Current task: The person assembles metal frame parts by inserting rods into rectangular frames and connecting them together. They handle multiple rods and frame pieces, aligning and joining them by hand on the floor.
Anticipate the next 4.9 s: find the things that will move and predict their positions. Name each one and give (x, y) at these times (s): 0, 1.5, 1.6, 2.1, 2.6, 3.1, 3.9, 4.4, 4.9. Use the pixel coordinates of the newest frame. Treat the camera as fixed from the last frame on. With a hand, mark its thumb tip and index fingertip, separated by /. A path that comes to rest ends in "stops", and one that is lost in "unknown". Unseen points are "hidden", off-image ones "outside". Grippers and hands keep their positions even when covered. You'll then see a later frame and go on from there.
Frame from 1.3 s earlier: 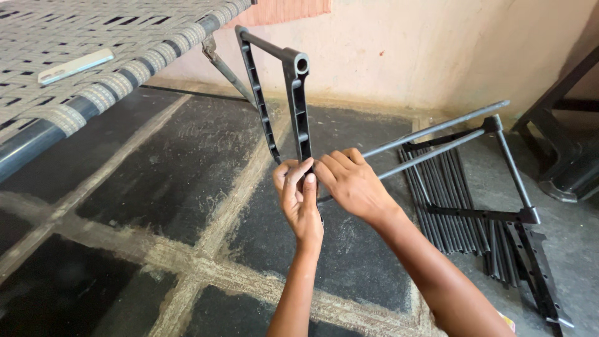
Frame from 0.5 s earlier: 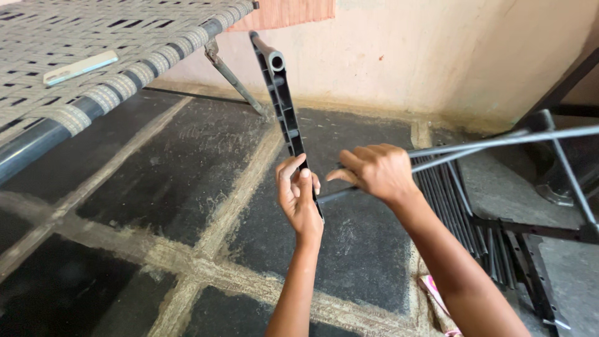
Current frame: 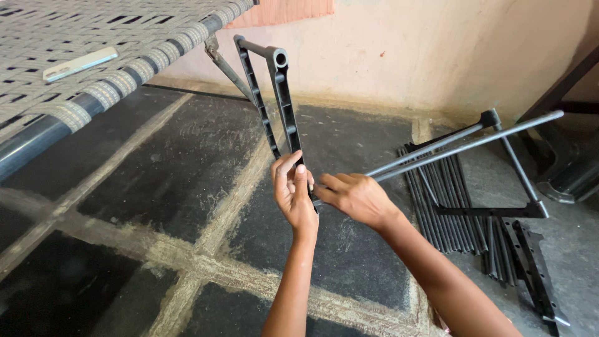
black rectangular rack frame: (277, 124) (275, 210) (276, 210) (279, 207) (279, 207) (279, 207) (279, 207) (267, 206) (257, 196)
black rectangular rack frame: (473, 168) (396, 131) (396, 131) (396, 131) (396, 131) (396, 131) (396, 131) (396, 131) (401, 137)
long dark metal rod: (449, 154) (417, 206) (411, 190) (432, 197) (445, 196) (450, 188) (449, 194) (449, 194) hidden
long dark metal rod: (407, 158) (343, 158) (343, 158) (343, 158) (343, 158) (343, 158) (343, 158) (344, 148) (341, 150)
left hand: (302, 167)/(303, 155) (290, 200)/(275, 197) (295, 200)/(276, 200) (401, 222)/(395, 213) (424, 246)/(417, 237) (415, 247)/(411, 240) (339, 219)/(316, 212) (321, 213)/(285, 205) (302, 204)/(275, 198)
right hand: (330, 195)/(321, 189) (347, 218)/(334, 211) (350, 219)/(337, 216) (390, 230)/(388, 223) (446, 246)/(437, 239) (446, 244)/(443, 228) (341, 216)/(335, 195) (319, 210)/(306, 204) (305, 207)/(297, 205)

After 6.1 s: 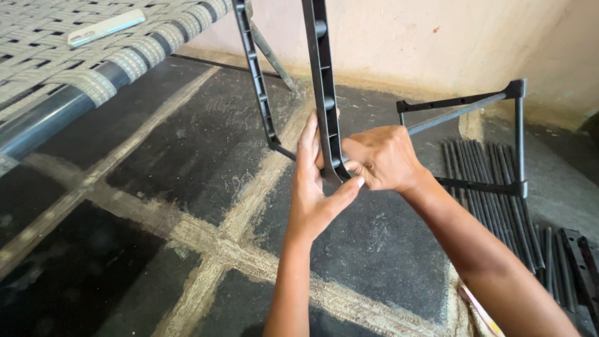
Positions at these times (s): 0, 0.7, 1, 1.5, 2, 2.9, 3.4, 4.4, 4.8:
black rectangular rack frame: (295, 94) (317, 193) (312, 212) stops
black rectangular rack frame: (463, 142) (400, 164) (403, 162) (384, 134) (367, 65) (388, 147) (371, 186) (405, 205) (416, 209)
long dark metal rod: (426, 124) (466, 127) (480, 139) (428, 156) (435, 172) (552, 247) (548, 254) (495, 192) (473, 204)
left hand: (365, 182)/(312, 110) (365, 213)/(337, 184) (376, 211)/(353, 190) (433, 136)/(443, 134) (453, 217)/(457, 200) (470, 178)/(451, 129) (401, 151)/(399, 141) (415, 267)/(428, 262) (409, 262)/(412, 262)
right hand: (345, 169)/(362, 161) (527, 146)/(489, 148) (563, 176)/(508, 177) (460, 253)/(446, 241) (450, 178)/(459, 163) (438, 175)/(440, 174) (443, 173)/(449, 183) (521, 238)/(512, 231) (492, 262)/(490, 251)

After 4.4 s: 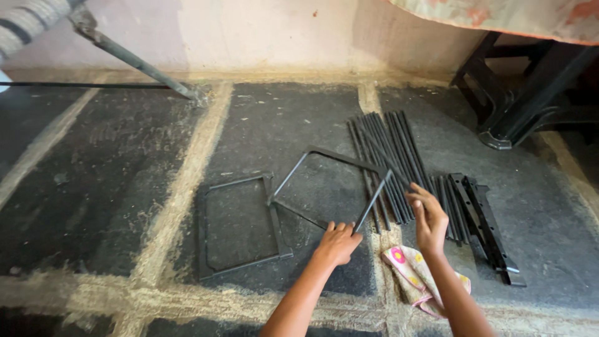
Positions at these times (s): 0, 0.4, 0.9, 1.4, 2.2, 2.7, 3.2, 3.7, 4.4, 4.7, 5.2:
black rectangular rack frame: (329, 190) (340, 188) (329, 184) (328, 181) (327, 174) (337, 175) (340, 171) (340, 179) (344, 177) (344, 175) (347, 172)
long dark metal rod: (388, 164) (381, 175) (393, 161) (390, 159) (390, 159) (390, 159) hidden hidden hidden hidden hidden
left hand: (345, 249)/(356, 240) (340, 246)/(341, 245) (338, 228)/(331, 223) (326, 225)/(325, 222) (321, 221)/(317, 216) (328, 224)/(323, 218) (329, 223)/(323, 218) (332, 225)/(326, 219) stops
right hand: (416, 200)/(409, 195) (406, 223)/(403, 213) (414, 214)/(408, 197) (395, 206)/(408, 191) (390, 207)/(406, 192) (390, 209)/(408, 194) (370, 232)/(368, 212) (383, 209)/(390, 191) (390, 215)/(414, 201) (390, 214)/(412, 200) (399, 207)/(391, 201)

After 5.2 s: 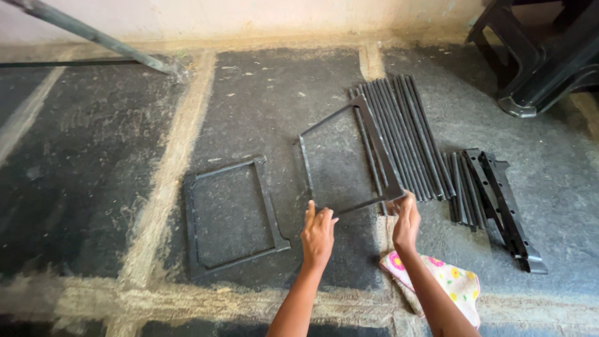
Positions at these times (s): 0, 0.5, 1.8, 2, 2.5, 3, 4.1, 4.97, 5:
black rectangular rack frame: (348, 157) (333, 167) (344, 275) (332, 248) (357, 180) (344, 248) (321, 275) (300, 241) (300, 245)
left hand: (335, 218)/(329, 212) (309, 209)/(280, 198) (266, 178)/(268, 174) (215, 173)/(242, 174) (368, 278)/(352, 253) (253, 189)/(264, 169) (280, 187)/(287, 181) (186, 166)/(204, 173) (185, 166)/(203, 173)
right hand: (409, 198)/(399, 190) (325, 166)/(324, 149) (317, 212)/(327, 174) (361, 148)/(376, 116) (430, 46)/(400, 51) (316, 199)/(302, 182) (307, 179)/(355, 204) (380, 141)/(377, 123) (383, 142)/(378, 124)

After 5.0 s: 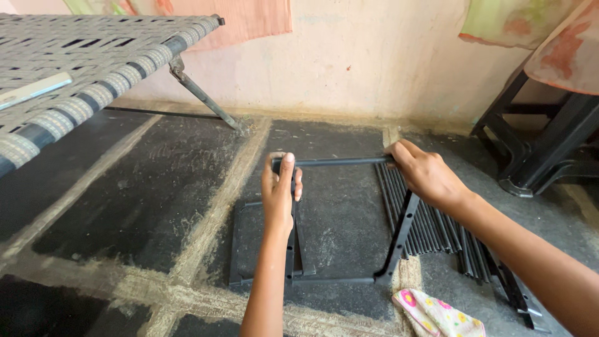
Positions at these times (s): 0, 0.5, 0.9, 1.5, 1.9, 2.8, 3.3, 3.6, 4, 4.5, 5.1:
black rectangular rack frame: (342, 220) (350, 228) (335, 220) (331, 212) (324, 204) (365, 182) (361, 150) (349, 150) (308, 170) (279, 189) (282, 211)
left hand: (290, 156)/(293, 165) (292, 162)/(296, 174) (294, 160)/(297, 170) (254, 167)/(257, 176) (228, 170)/(239, 182) (281, 205)/(289, 206) (284, 216)/(290, 212) (305, 221)/(300, 197) (317, 179)/(316, 168) (282, 167)/(290, 173) (258, 171)/(300, 186)
right hand: (398, 165)/(395, 154) (359, 172)/(371, 169) (359, 179)/(369, 177) (397, 139)/(391, 142) (389, 161)/(382, 175) (440, 127)/(425, 137) (464, 107)/(443, 118) (446, 103)/(425, 116) (406, 147)/(387, 155) (346, 212)/(354, 181) (365, 207)/(350, 201)

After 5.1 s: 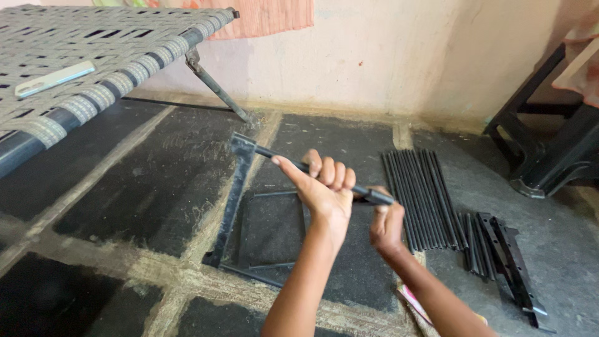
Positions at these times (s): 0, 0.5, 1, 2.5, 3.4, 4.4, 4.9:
black rectangular rack frame: (295, 201) (265, 217) (290, 187) (278, 207) (287, 196) (294, 194) (294, 194)
left hand: (273, 162)/(314, 178) (240, 166)/(281, 172) (271, 164)/(302, 181) (262, 163)/(295, 176) (262, 166)/(300, 181) (274, 164)/(304, 177) (292, 167)/(321, 187)
right hand: (378, 201)/(363, 195) (351, 204)/(351, 184) (369, 179)/(351, 188) (343, 213)/(348, 182) (361, 199)/(356, 181) (371, 195)/(358, 183) (363, 184)/(352, 193)

